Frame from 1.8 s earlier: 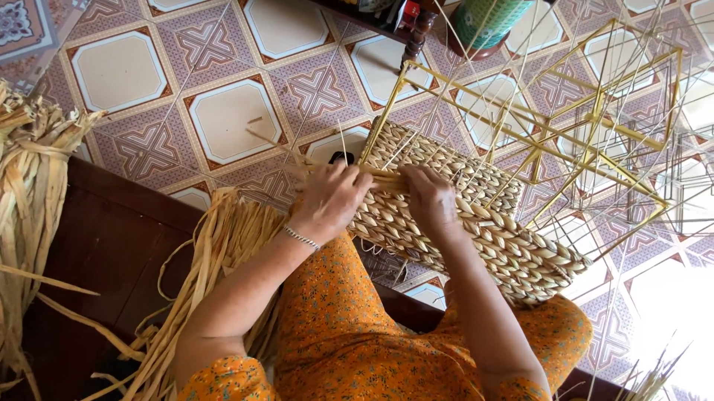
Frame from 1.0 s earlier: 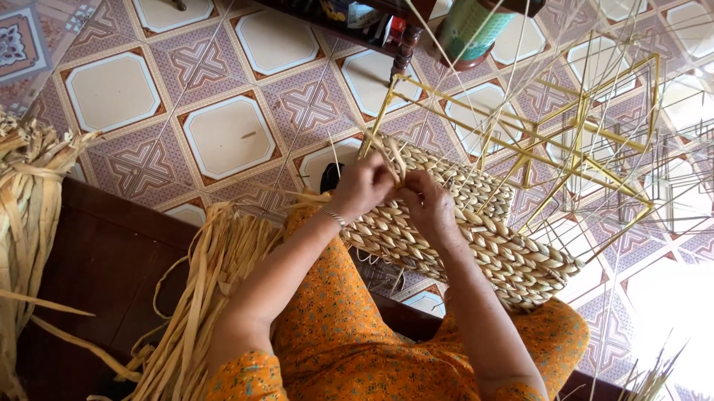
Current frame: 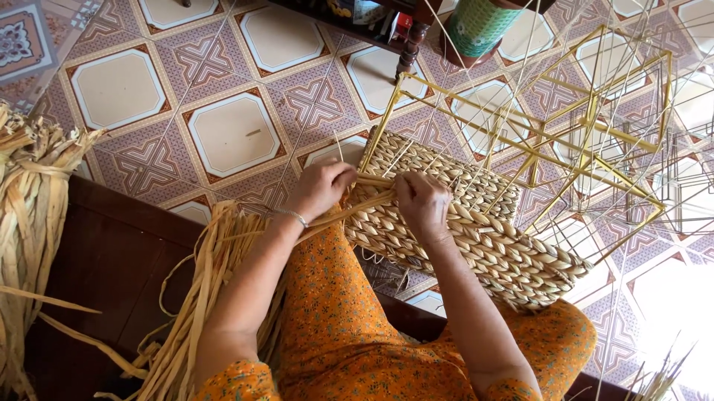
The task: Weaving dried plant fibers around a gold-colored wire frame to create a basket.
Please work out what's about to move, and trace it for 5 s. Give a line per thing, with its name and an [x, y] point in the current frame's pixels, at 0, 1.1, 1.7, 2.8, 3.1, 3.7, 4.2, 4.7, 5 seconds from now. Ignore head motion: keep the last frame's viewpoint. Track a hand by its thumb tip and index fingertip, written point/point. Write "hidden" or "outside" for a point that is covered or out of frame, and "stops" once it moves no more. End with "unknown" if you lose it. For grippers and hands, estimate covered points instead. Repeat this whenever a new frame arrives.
left hand: [356, 177]/[355, 169] [393, 164]/[403, 147] [357, 166]/[368, 161] [341, 189]/[338, 195] [343, 147]/[328, 135] [365, 169]/[366, 167] [369, 155]/[381, 144] [337, 158]/[337, 149] [361, 175]/[359, 171]
right hand: [401, 174]/[402, 180] [397, 179]/[397, 181] [383, 175]/[383, 179] [371, 178]/[370, 171] [377, 173]/[379, 179] [387, 166]/[396, 159] [373, 166]/[378, 177] [380, 169]/[375, 163] [369, 170]/[366, 167]

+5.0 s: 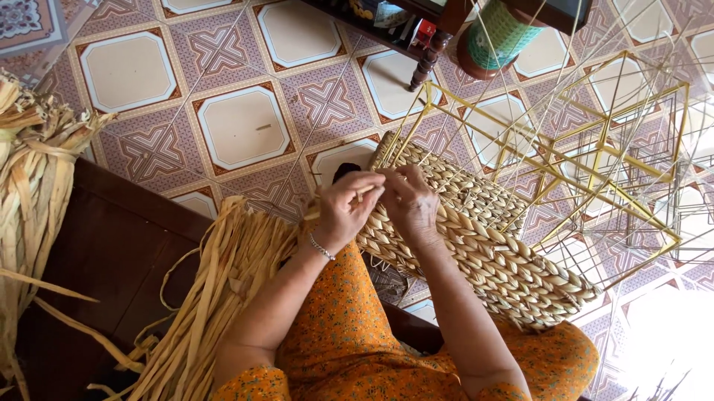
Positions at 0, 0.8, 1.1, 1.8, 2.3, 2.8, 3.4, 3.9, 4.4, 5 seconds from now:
single dried plant fiber strand: hidden hidden hidden hidden hidden hidden hidden [214, 231] [212, 237] [384, 216]
left hand: [380, 184]/[379, 179] [373, 177]/[369, 176] [383, 165]/[374, 162] [393, 178]/[396, 174] [386, 169]/[394, 169] [382, 165]/[384, 166] [377, 178]/[375, 163] [233, 236]/[230, 234] [226, 247]/[227, 243] [382, 216]/[375, 209]
right hand: [387, 178]/[384, 175] [394, 174]/[390, 173] [394, 175]/[390, 176] [404, 175]/[412, 170] [400, 183]/[413, 161] [441, 209]/[440, 208] [480, 230]/[473, 230] [470, 234]/[455, 240] [451, 234]/[442, 238] [404, 209]/[395, 205]

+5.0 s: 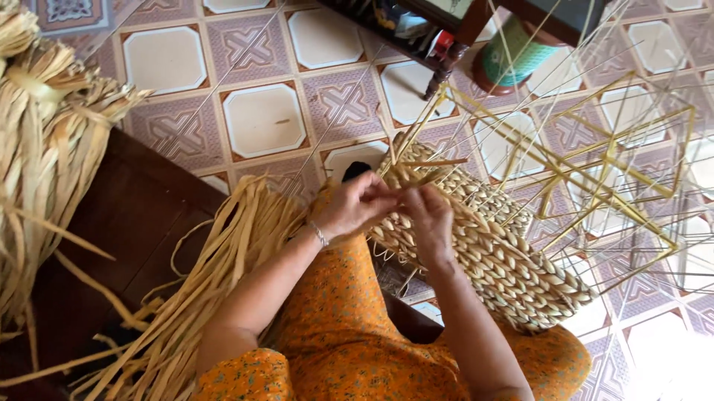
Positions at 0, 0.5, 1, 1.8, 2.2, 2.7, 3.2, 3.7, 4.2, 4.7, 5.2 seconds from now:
single dried plant fiber strand: [390, 198] [423, 224] [423, 176] [385, 150] [410, 169] [409, 164] [421, 152] [412, 154] [424, 145] [418, 154] [459, 192]
left hand: [389, 198]/[382, 191] [400, 147]/[400, 163] [340, 124]/[351, 134] [347, 123]/[353, 131] [380, 148]/[385, 156] [414, 169]/[413, 160] [421, 159]/[420, 154] [415, 170]/[421, 160] [424, 178]/[421, 176] [416, 178]/[410, 179] [419, 181]/[420, 170]
right hand: [410, 192]/[402, 188] [419, 165]/[417, 166] [429, 202]/[433, 179] [445, 171]/[444, 173] [442, 184]/[442, 190] [444, 184]/[446, 183] [430, 183]/[434, 186] [429, 171]/[430, 174] [429, 170]/[422, 158] [422, 156]/[421, 151] [455, 203]/[460, 171]

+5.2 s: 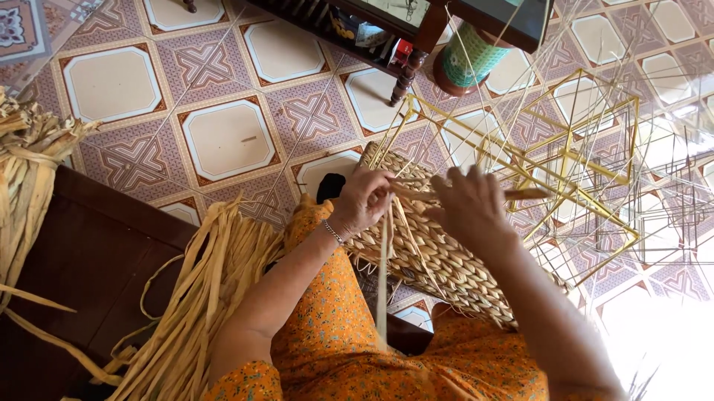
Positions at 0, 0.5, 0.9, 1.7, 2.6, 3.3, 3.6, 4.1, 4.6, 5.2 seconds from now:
single dried plant fiber strand: [430, 197] [434, 204] [435, 222] [410, 206] [424, 246] [420, 213] [429, 228] [439, 209] [443, 194] [456, 212]
left hand: [390, 190]/[390, 180] [388, 193]/[393, 179] [396, 174]/[391, 168] [403, 174]/[408, 176] [416, 201]/[398, 196] [406, 177]/[406, 168] [404, 170]/[418, 166] [408, 200]/[421, 191] [411, 197]/[410, 196] [421, 194]/[419, 192]
right hand: [427, 209]/[428, 177] [404, 182]/[409, 184] [404, 194]/[417, 206] [413, 205]/[414, 204] [422, 190]/[432, 194] [431, 211]/[441, 225] [472, 218]/[482, 226] [456, 214]/[464, 219] [464, 191]/[471, 198] [443, 204]/[453, 209]

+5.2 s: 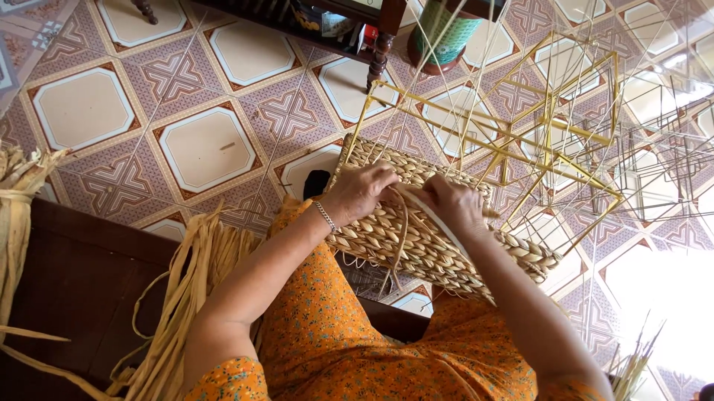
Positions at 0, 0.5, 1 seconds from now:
single dried plant fiber strand: [430, 196] [418, 203] [415, 205]
left hand: [393, 182]/[390, 181] [395, 165]/[400, 138] [393, 185]/[410, 175]
right hand: [416, 189]/[427, 193] [428, 199]/[431, 208] [432, 206]/[433, 212]

